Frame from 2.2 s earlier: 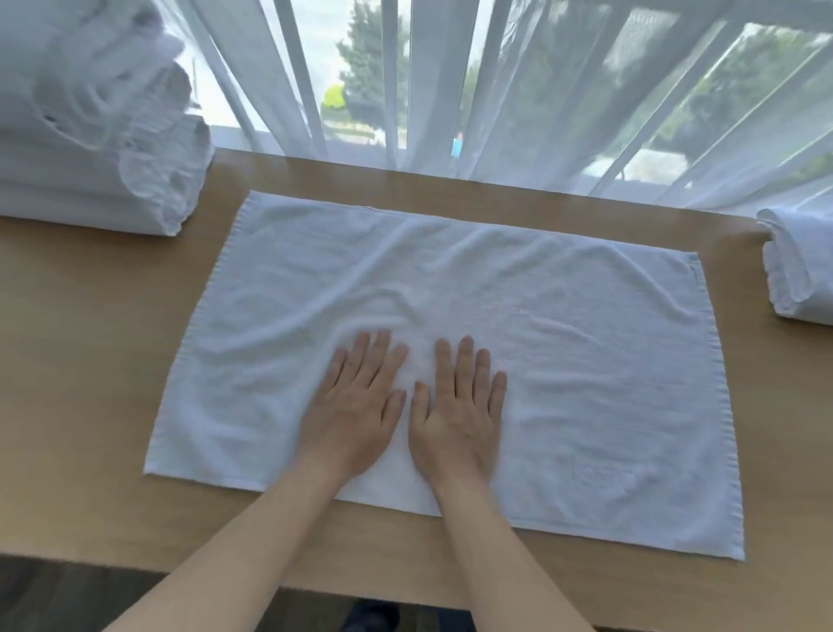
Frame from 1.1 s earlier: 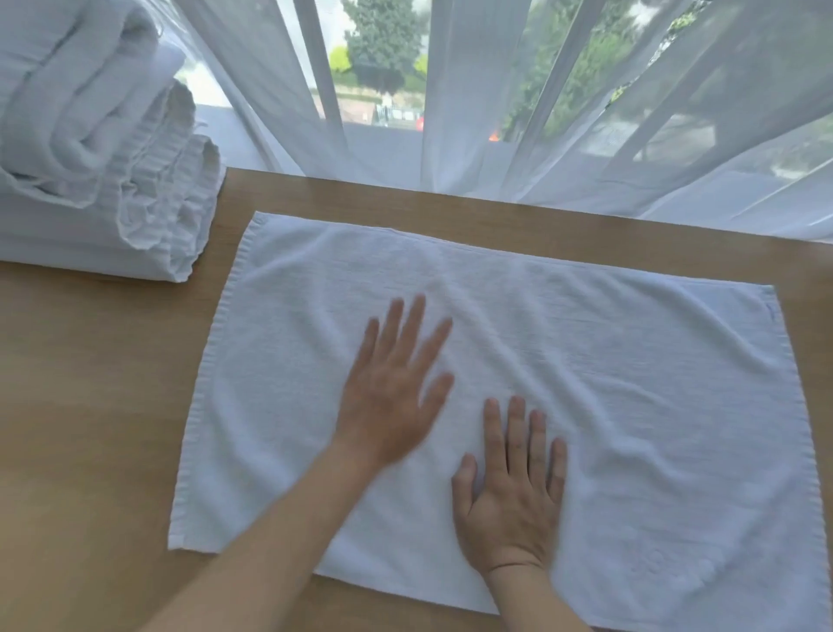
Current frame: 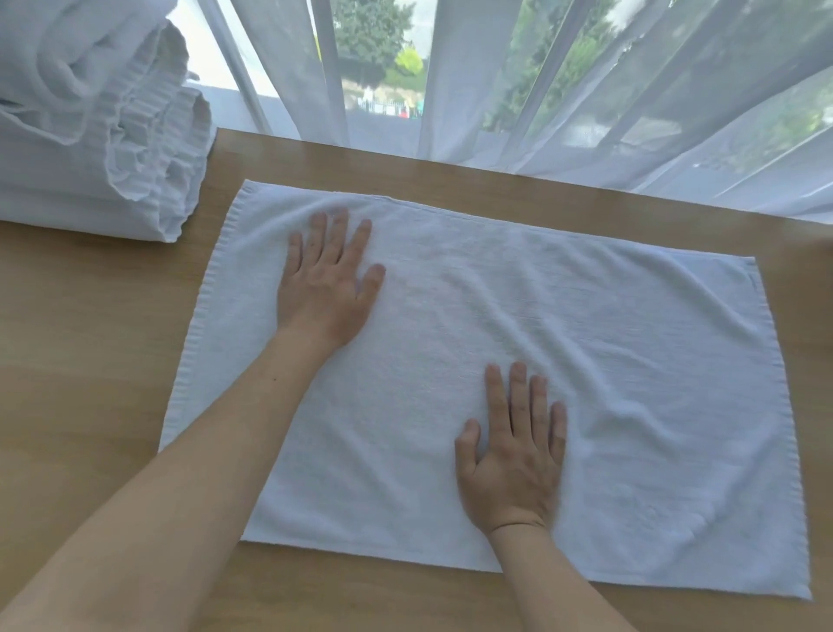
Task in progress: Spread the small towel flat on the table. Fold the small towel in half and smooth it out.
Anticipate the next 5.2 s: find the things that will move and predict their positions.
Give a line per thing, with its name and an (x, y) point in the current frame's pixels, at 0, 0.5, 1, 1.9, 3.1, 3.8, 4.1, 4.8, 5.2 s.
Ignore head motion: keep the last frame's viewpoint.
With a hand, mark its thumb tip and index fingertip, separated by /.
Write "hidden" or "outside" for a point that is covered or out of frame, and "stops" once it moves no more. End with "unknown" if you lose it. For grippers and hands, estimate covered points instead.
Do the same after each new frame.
small white hotel towel: (488, 378) (488, 378) (488, 378) (488, 378) (612, 291) (554, 398) (456, 362) (374, 352) (366, 341)
left hand: (375, 268)/(358, 221) (258, 453)/(234, 392) (475, 481)/(463, 409) (655, 419)/(635, 358) (811, 309)/(738, 277) (651, 184)/(624, 187) (409, 94)/(399, 147) (261, 204)/(219, 166) (192, 383)/(176, 377)
right hand: (476, 423)/(502, 369) (476, 423)/(501, 370) (532, 440)/(549, 389) (675, 315)/(685, 273) (830, 481)/(807, 490) (657, 434)/(660, 478) (394, 420)/(400, 473) (153, 398)/(162, 428) (317, 413)/(310, 407)

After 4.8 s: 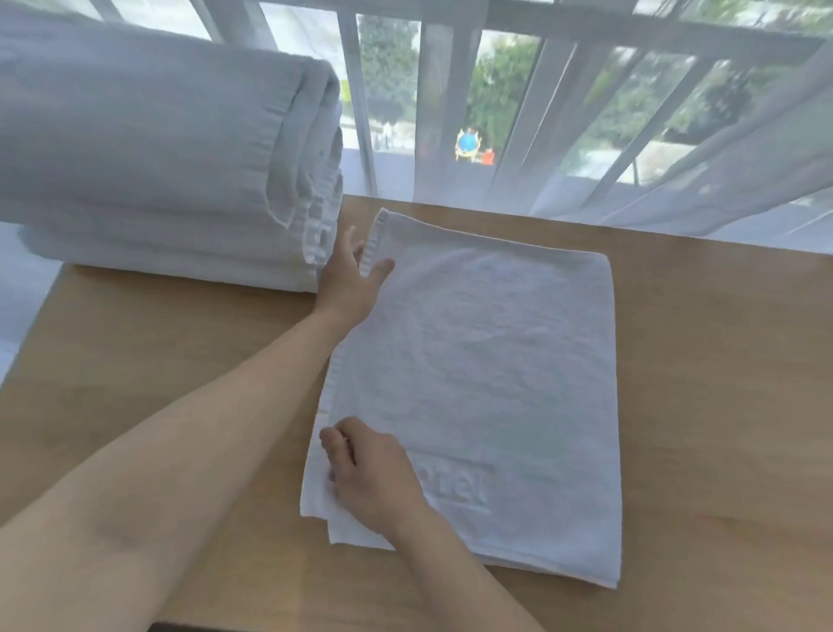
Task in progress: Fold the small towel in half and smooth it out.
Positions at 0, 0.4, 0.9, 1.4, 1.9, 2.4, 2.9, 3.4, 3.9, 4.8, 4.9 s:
small white hotel towel: (482, 384) (475, 374) (477, 377) (482, 390) (517, 428) (513, 418) (518, 414) (520, 405) (522, 424) (516, 441) (515, 443)
left hand: (392, 260)/(351, 228) (348, 413)/(333, 407) (343, 479)/(343, 489) (361, 516)/(351, 536) (337, 409)/(331, 411) (404, 285)/(390, 279) (380, 441)/(357, 431) (355, 498)/(349, 503) (356, 494)/(348, 504) (341, 463)/(341, 478) (358, 430)/(352, 443)
right hand: (329, 426)/(329, 451) (453, 439)/(447, 434) (573, 472)/(577, 427) (611, 506)/(581, 429) (528, 560)/(532, 533) (519, 469)/(530, 426) (542, 448)/(565, 400) (629, 498)/(654, 471) (677, 556)/(674, 576) (683, 561)/(691, 550) (684, 546)/(695, 536)

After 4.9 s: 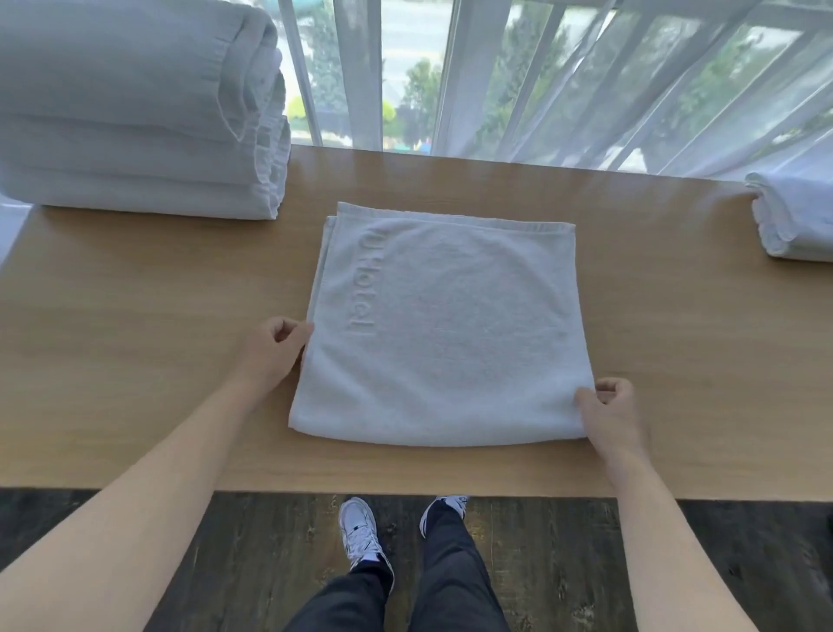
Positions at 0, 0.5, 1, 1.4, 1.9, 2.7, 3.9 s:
small white hotel towel: (445, 323) (450, 335) (456, 322) (449, 331) (448, 330) (444, 343) (450, 335)
left hand: (313, 319)/(309, 335) (331, 298)/(320, 307) (353, 197)/(344, 215) (333, 209)/(321, 228) (339, 322)/(343, 332) (333, 437)/(326, 434) (433, 356)/(419, 311)
right hand: (581, 388)/(590, 383) (590, 377)/(596, 384) (407, 353)/(416, 311) (408, 370)/(420, 323) (412, 388)/(426, 338) (468, 415)/(488, 368) (464, 295)/(465, 260)

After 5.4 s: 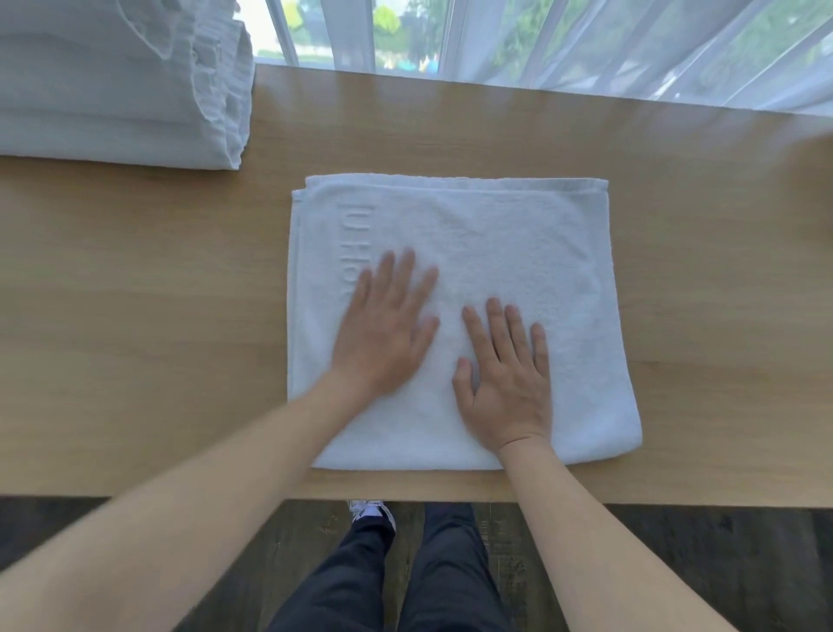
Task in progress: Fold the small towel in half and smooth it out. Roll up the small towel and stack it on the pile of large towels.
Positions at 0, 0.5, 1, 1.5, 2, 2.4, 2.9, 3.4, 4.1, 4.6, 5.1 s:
small white hotel towel: (456, 313) (456, 313) (456, 324) (467, 297) (455, 238) (457, 227) (457, 227) (464, 241) (252, 106) outside outside
left hand: (428, 318)/(425, 271) (335, 480)/(339, 419) (295, 413)/(305, 408) (287, 279)/(298, 291) (288, 166)/(293, 176) (404, 192)/(397, 168) (330, 218)/(299, 186) (346, 214)/(295, 236) outside outside outside
right hand: (468, 359)/(478, 308) (479, 389)/(490, 338) (524, 459)/(530, 400) (647, 329)/(647, 346) (593, 163)/(600, 183) (507, 204)/(510, 169) (528, 211)/(536, 174) (578, 234)/(601, 225) (486, 64)/(494, 134) outside outside

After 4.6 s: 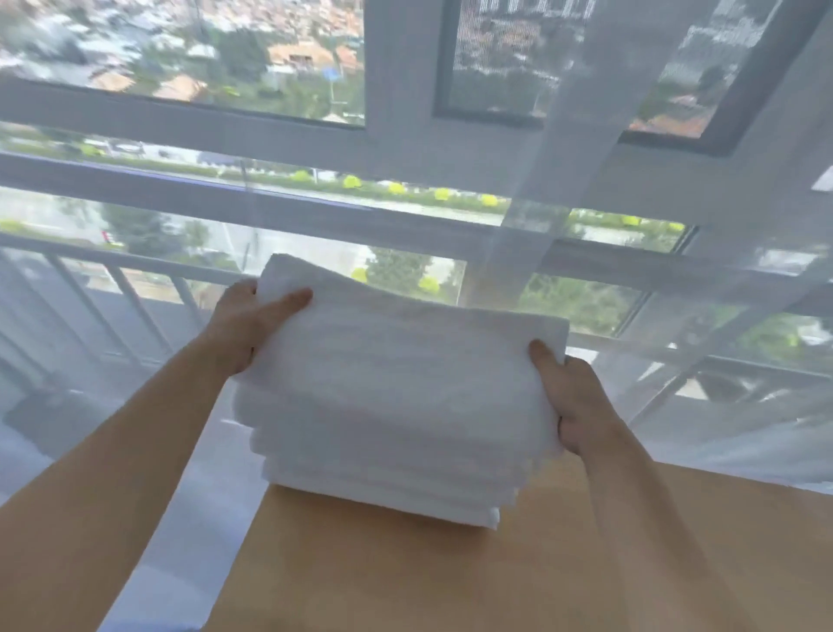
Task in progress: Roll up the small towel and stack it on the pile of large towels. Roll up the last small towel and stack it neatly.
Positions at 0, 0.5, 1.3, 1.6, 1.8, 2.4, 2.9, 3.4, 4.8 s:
small white hotel towel: (404, 367) (389, 380) stops
left hand: (313, 292)/(292, 303) (296, 321)/(267, 303) (350, 344)/(350, 320) (398, 360)/(405, 334) (326, 343)/(325, 316) (525, 469)/(507, 415) outside outside outside
right hand: (527, 343)/(519, 361) (515, 368)/(528, 370) (482, 375)/(494, 355) (418, 367)/(422, 339) (452, 372)/(459, 347) (566, 498)/(569, 472) outside outside outside

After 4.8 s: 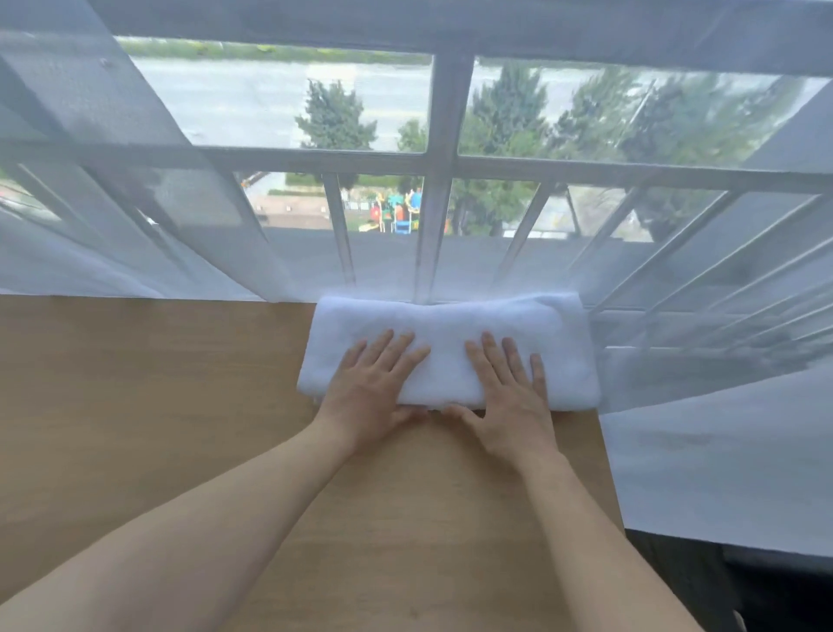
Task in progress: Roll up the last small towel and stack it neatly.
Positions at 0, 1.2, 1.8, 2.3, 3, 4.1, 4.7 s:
folded small white towel: (446, 349) (428, 330) outside outside outside outside outside
left hand: (426, 409)/(422, 349) (307, 352)/(306, 333) outside outside unknown
right hand: (447, 400)/(474, 339) (541, 351)/(522, 319) (130, 416)/(110, 377) outside outside outside outside

